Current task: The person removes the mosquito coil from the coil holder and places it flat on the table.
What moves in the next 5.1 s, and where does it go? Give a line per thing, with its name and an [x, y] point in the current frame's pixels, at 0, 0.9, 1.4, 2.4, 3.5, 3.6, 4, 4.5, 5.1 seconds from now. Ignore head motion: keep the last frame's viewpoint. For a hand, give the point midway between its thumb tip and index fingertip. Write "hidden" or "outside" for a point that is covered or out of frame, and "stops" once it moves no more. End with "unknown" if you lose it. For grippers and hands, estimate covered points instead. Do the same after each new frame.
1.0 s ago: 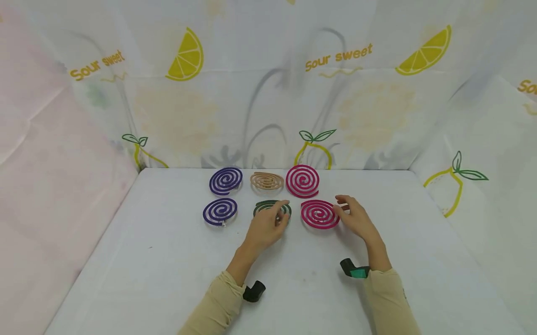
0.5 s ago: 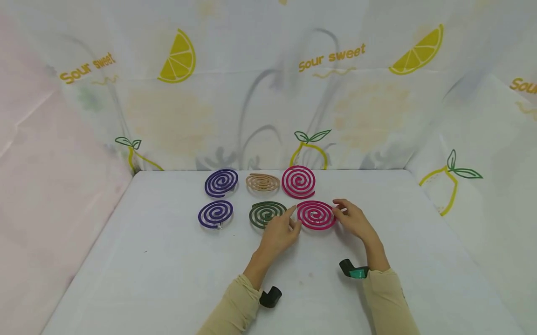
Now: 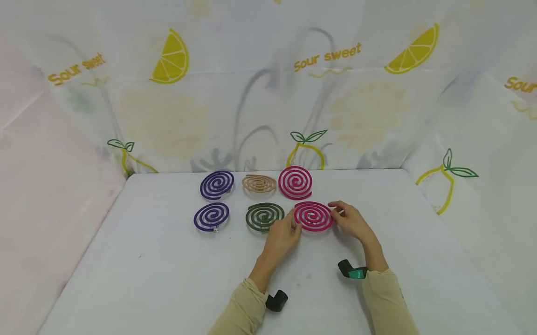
pink spiral mosquito coil: [313, 216] [314, 215] [314, 213] [309, 210] [287, 210] [285, 211] [275, 213] [264, 218] [252, 223]
left hand: [293, 217] [294, 217] [295, 215] [288, 210] [265, 209] [262, 209] [253, 211] [241, 216] [229, 220]
right hand: [327, 209] [326, 210] [326, 208] [322, 205] [300, 209] [297, 209] [289, 211] [278, 217] [268, 223]

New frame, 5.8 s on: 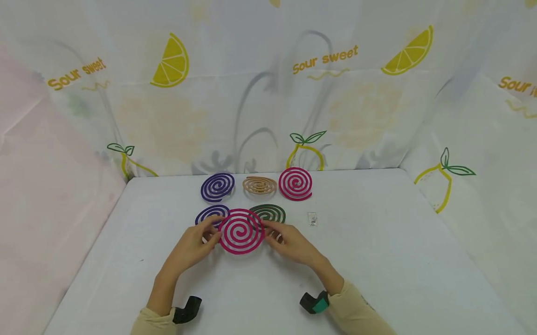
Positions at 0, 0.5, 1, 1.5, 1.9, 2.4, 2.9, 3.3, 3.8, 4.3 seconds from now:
pink spiral mosquito coil: [242, 231] [234, 240] [231, 245] [231, 250] [232, 252] stops
left hand: [218, 229] [211, 238] [207, 242] [208, 247] [210, 252] [210, 249] [211, 249] [211, 251] [209, 249] [217, 244]
right hand: [259, 233] [250, 239] [247, 243] [248, 245] stops

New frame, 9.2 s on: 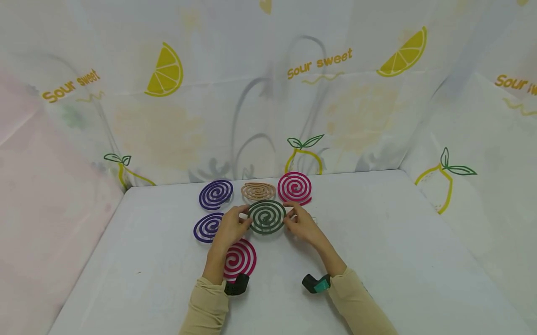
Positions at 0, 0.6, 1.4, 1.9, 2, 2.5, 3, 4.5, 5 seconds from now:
green spiral mosquito coil: [267, 217] [268, 216] [270, 220] [270, 221] [271, 221] [272, 223] [273, 226] [277, 239] [278, 242]
left hand: [246, 213] [246, 212] [247, 213] [247, 213] [248, 213] [251, 216] [249, 218] [255, 230] [257, 232]
right hand: [279, 213] [281, 213] [281, 212] [282, 213] [282, 213] [283, 214] [284, 216] [286, 226] [287, 229]

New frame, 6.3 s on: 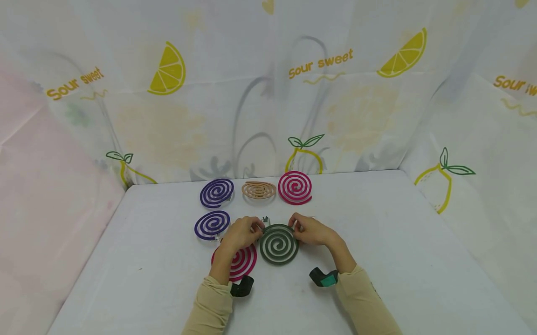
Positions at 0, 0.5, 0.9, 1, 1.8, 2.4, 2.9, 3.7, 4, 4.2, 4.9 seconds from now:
left hand: [258, 232] [259, 234] [259, 234] [259, 234] [259, 235] [257, 231] [258, 222] [243, 218] [233, 218] [226, 218] [206, 216]
right hand: [288, 231] [289, 233] [289, 234] [289, 234] [289, 236] [286, 232] [281, 226] [268, 224] [262, 226] [260, 226] [247, 226]

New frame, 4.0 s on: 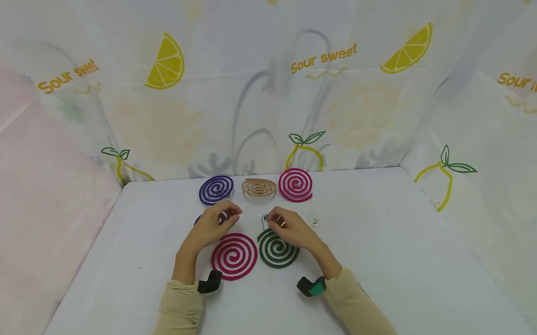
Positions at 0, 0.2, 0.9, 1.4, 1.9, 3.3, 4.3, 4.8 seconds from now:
left hand: [234, 217] [227, 216] [206, 214] [196, 214] [192, 217] stops
right hand: [264, 224] [261, 225] [248, 225] [236, 224] [230, 222] [222, 222] stops

